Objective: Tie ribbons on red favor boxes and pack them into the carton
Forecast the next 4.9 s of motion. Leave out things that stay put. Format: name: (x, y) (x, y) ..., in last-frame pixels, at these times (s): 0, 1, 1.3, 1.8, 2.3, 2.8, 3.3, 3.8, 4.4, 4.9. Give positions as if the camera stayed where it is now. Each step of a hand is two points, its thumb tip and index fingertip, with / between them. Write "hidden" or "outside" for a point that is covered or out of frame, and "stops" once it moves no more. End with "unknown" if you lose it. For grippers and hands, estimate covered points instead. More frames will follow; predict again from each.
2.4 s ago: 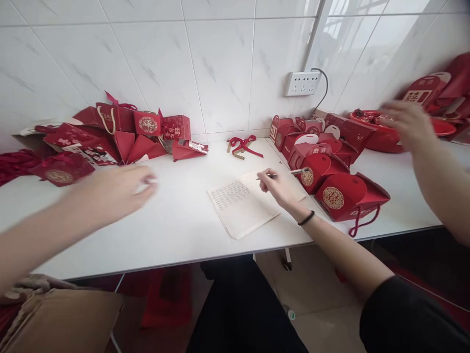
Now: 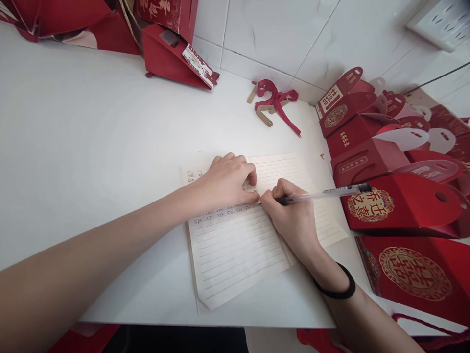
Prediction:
clear pen with black grip: (316, 195) hidden hidden hidden (303, 208) (276, 189) stops
left hand: (259, 193)/(250, 188) (92, 84)/(101, 76) unknown

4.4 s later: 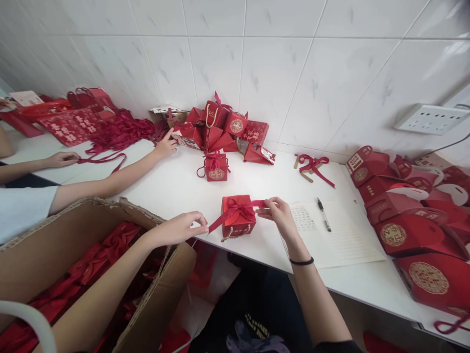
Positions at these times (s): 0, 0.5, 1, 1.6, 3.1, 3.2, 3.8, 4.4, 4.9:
left hand: (211, 222)/(207, 224) (225, 201)/(224, 204) (230, 201)/(228, 201) (230, 200)/(230, 201) (228, 210)/(227, 208) (227, 211)/(227, 209) (224, 208)/(226, 207) (241, 209)/(239, 212) (239, 209)/(238, 212)
right hand: (264, 198)/(270, 203) (249, 211)/(251, 213) (249, 207)/(250, 206) (251, 209)/(253, 210) (255, 198)/(257, 209) (255, 198)/(257, 209) (255, 197)/(260, 213) (250, 191)/(253, 201) (250, 214)/(258, 227)

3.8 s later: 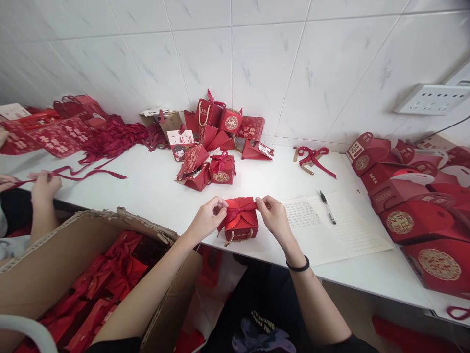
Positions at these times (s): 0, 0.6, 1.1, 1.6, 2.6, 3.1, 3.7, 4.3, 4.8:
left hand: (225, 210)/(227, 209) (242, 210)/(241, 213) (241, 209)/(239, 213) (242, 210)/(240, 214) (232, 213)/(237, 210) (233, 217)/(236, 212) (229, 211)/(230, 210) (232, 217)/(226, 218) (231, 211)/(224, 221)
right hand: (256, 197)/(263, 212) (251, 190)/(254, 200) (252, 215)/(261, 227) (260, 227)/(271, 239) (246, 232)/(245, 243) (256, 215)/(254, 215) (257, 215)/(256, 217) (258, 215)/(257, 217) (258, 212)/(261, 221)

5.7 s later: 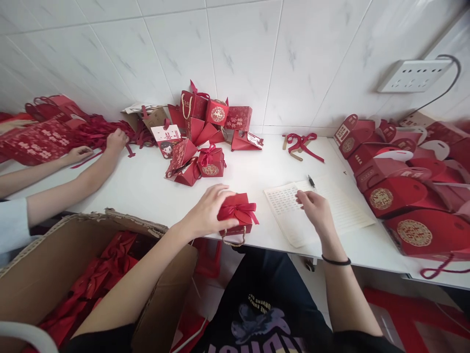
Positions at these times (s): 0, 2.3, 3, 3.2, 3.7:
red favor box with ribbon bow and gold cord handles: (235, 215) hidden (226, 264) (225, 247) hidden
right hand: (297, 191)/(295, 198) (238, 266)/(248, 252) (231, 263)/(237, 250) (241, 238)/(248, 229) unknown

